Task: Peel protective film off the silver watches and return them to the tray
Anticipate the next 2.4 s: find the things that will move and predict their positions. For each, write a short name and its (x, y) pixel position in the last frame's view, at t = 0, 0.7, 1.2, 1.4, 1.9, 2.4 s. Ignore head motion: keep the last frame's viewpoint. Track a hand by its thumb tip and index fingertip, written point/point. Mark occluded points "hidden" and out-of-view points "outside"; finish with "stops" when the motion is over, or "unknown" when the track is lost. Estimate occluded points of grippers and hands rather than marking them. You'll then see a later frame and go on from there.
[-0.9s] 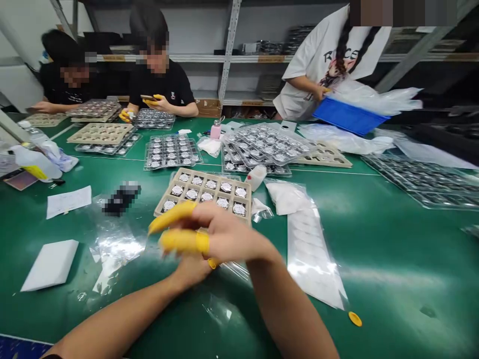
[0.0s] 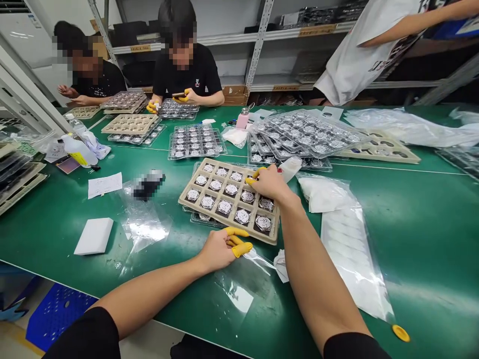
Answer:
silver watch: (251, 181) (259, 247) (253, 253) (249, 248) (256, 249) (264, 249)
small white wiping cloth: (282, 265) (282, 265) (286, 265) (287, 265) (247, 244) (292, 264)
left hand: (252, 248)/(248, 236) (259, 275)/(256, 238) (255, 272)/(254, 247) (254, 264)/(249, 239) (253, 269)/(249, 240) (253, 258)/(250, 243)
right hand: (253, 184)/(255, 180) (253, 249)/(264, 233) (263, 258)/(276, 256) (291, 265)/(301, 280) (252, 244)/(242, 240) (299, 249)/(295, 248)

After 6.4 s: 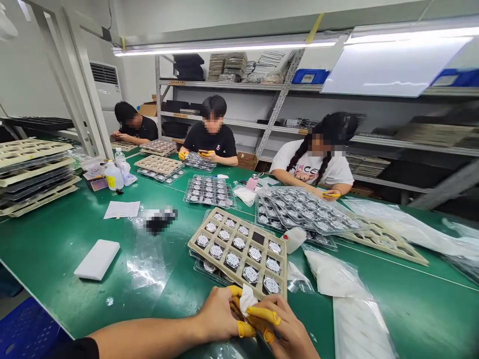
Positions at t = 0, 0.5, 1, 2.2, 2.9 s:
small white wiping cloth: (248, 299) (246, 299) (245, 300) (277, 322) (249, 311)
left hand: (259, 341)/(260, 308) (252, 333)/(255, 306) (255, 333)/(253, 305) (257, 333)/(256, 301) (257, 343)/(257, 308)
right hand: (262, 323)/(247, 311) (263, 319)/(246, 310) (261, 315)/(251, 312) (273, 314)/(275, 319) (258, 313)/(257, 313)

